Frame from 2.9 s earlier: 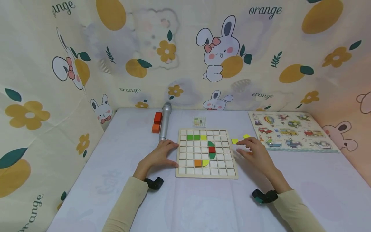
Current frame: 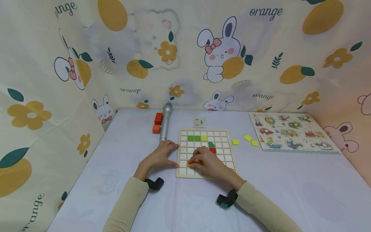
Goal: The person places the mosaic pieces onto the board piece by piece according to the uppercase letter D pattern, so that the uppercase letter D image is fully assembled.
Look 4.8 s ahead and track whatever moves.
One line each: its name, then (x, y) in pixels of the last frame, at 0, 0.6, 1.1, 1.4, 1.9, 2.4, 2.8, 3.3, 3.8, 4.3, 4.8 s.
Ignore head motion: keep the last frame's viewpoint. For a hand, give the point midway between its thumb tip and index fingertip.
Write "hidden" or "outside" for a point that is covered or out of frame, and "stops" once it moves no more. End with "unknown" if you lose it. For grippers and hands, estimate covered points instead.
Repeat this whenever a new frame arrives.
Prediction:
yellow square mosaic tile: (235, 142) (236, 142) (236, 142) (236, 143) (223, 139) (195, 154) (190, 157) stops
right hand: (193, 165) (221, 143) (237, 142) (238, 143) (226, 141) (198, 154) (194, 158) (194, 157) (212, 140) (240, 133) (247, 137)

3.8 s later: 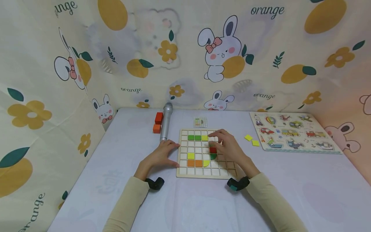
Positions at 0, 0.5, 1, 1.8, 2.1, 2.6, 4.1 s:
yellow square mosaic tile: (248, 137) (248, 137) (248, 138) (232, 138) (212, 141) (194, 148) (191, 150)
right hand: (213, 140) (241, 133) (248, 136) (235, 137) (215, 141) (197, 147) (208, 141)

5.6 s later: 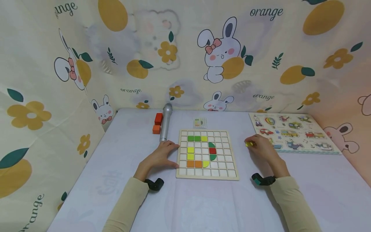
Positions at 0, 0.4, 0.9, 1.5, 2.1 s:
yellow square mosaic tile: (249, 144) (230, 140) (196, 144) (190, 144) hidden
right hand: (250, 144) (233, 139) (200, 144) (192, 145) unknown

